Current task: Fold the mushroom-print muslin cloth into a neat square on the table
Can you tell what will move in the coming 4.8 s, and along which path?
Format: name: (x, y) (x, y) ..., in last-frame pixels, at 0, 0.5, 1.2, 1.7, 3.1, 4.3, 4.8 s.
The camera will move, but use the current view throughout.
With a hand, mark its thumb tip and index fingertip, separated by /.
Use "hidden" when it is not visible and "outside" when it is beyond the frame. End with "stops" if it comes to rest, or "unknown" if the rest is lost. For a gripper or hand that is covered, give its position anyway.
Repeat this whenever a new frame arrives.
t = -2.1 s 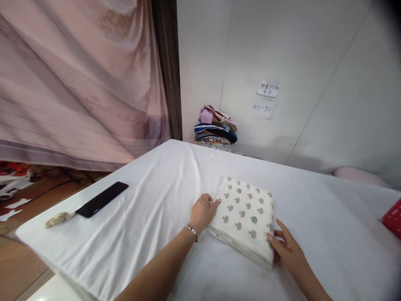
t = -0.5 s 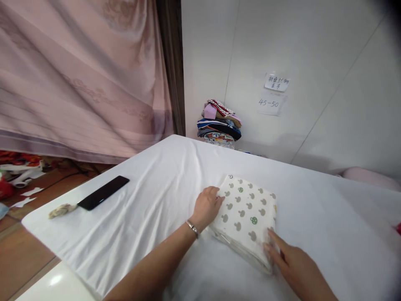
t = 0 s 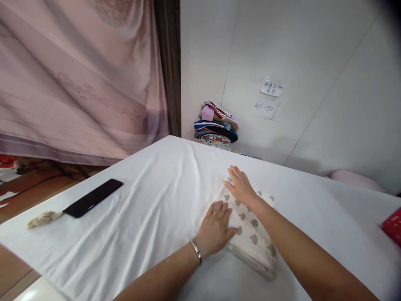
mushroom-print muslin cloth: (247, 223) (247, 222) (259, 225) (264, 231) (267, 240) stops
left hand: (237, 230)/(233, 211) (237, 230)/(233, 211) (235, 219)/(239, 216) (252, 292)/(256, 257) (222, 221)/(220, 217) (226, 201)/(222, 196) (223, 198)/(223, 194)
right hand: (225, 186)/(227, 174) (228, 185)/(229, 178) (273, 205)/(279, 218) (285, 225)/(287, 232) (242, 276)/(234, 256) (241, 283)/(230, 269) (241, 283)/(229, 270)

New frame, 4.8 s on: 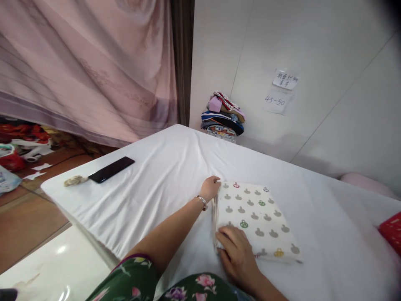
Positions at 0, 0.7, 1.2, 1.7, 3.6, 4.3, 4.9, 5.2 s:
mushroom-print muslin cloth: (254, 217) (253, 215) (255, 214) (255, 215) (245, 190) (250, 187) (242, 195) (241, 188)
left hand: (220, 182)/(220, 179) (224, 184)/(223, 182) (223, 179)/(223, 180) (230, 182)/(231, 179) (229, 174)/(221, 164) (220, 187)/(217, 189) (223, 192)/(218, 198) (220, 193)/(216, 199)
right hand: (224, 247)/(215, 236) (223, 246)/(215, 236) (224, 244)/(215, 237) (222, 245)/(215, 237) (265, 186)/(270, 183) (232, 203)/(227, 192) (236, 175)/(233, 169) (226, 162)/(225, 160)

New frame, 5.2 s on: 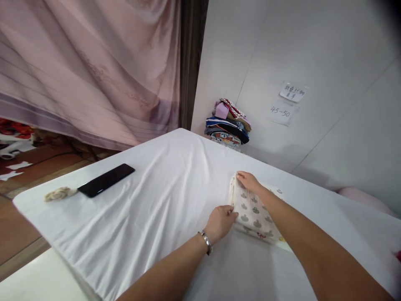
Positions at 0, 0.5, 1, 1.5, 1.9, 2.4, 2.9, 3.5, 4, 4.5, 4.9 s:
mushroom-print muslin cloth: (258, 208) (255, 211) (256, 208) (255, 209) (254, 208) (260, 204) (263, 206) (266, 208) (261, 207) (261, 212) (260, 213)
left hand: (236, 214)/(232, 222) (235, 218)/(225, 223) (237, 214)/(224, 222) (235, 215)/(229, 224) (236, 213)/(225, 223) (235, 211)/(224, 219) (234, 211)/(223, 218) (244, 197)/(243, 192) (246, 196)/(243, 187) (244, 196)/(241, 187) (239, 192)/(230, 182)
right hand: (238, 176)/(235, 173) (236, 177)/(233, 177) (237, 175)/(233, 174) (234, 173)/(235, 178) (234, 173)/(233, 174) (227, 188)/(230, 179) (228, 197)/(229, 185) (233, 205)/(232, 192) (276, 225)/(270, 208) (284, 214)/(282, 207) (284, 212)/(287, 206)

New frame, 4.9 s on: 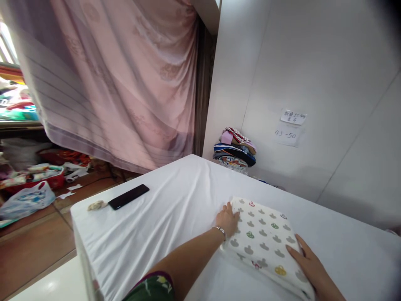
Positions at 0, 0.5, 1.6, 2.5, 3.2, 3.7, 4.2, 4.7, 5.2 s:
mushroom-print muslin cloth: (262, 238) (259, 251) (261, 251) (265, 256) (270, 253) (271, 253) (265, 249) stops
left hand: (238, 212)/(231, 203) (234, 228)/(224, 211) (235, 219)/(226, 208) (236, 225)/(227, 214) (250, 225)/(245, 211) (254, 228)/(245, 213) (249, 238)/(246, 224) (260, 235)/(249, 218) (248, 220)/(242, 209)
right hand: (288, 239)/(296, 235) (301, 264)/(306, 256) (291, 243)/(295, 232) (295, 256)/(297, 245) (240, 288)/(238, 252) (225, 298)/(224, 256) (263, 272)/(255, 248) (271, 234)/(276, 224) (284, 234)/(286, 225)

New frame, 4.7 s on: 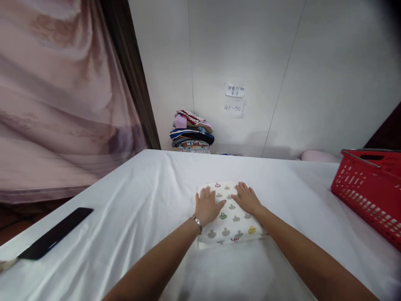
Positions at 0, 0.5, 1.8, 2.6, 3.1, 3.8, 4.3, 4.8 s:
mushroom-print muslin cloth: (231, 211) (231, 210) (237, 198) stops
left hand: (224, 201)/(215, 191) (214, 194)/(208, 187) (236, 235)/(236, 214) (231, 240)/(235, 220) (225, 234)/(229, 220) (205, 198)/(203, 191) (207, 195)/(205, 198) (207, 194)/(207, 194)
right hand: (233, 196)/(236, 186) (241, 191)/(242, 183) (273, 211)/(268, 199) (273, 213)/(266, 196) (251, 228)/(240, 212) (227, 240)/(217, 228) (224, 239)/(217, 223) (226, 240)/(216, 226)

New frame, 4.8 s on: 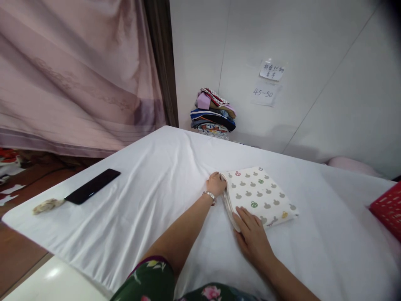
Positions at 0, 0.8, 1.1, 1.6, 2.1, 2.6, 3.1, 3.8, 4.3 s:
mushroom-print muslin cloth: (257, 195) (256, 196) (256, 196) (256, 194) (257, 195) (260, 212) (255, 211) (255, 214) (255, 211)
left hand: (224, 181)/(224, 181) (223, 176)/(221, 176) (222, 174)/(221, 175) (220, 174)/(221, 176) (232, 179)/(235, 173) (232, 207)/(231, 197) (244, 213)/(244, 197) (244, 211)/(244, 196) (234, 196)/(228, 189)
right hand: (240, 231)/(232, 215) (239, 233)/(231, 216) (239, 233)/(231, 216) (238, 233)/(229, 218) (239, 231)/(228, 219) (285, 277)/(269, 258) (262, 226)/(264, 210) (265, 199)/(270, 190) (278, 206)/(283, 193)

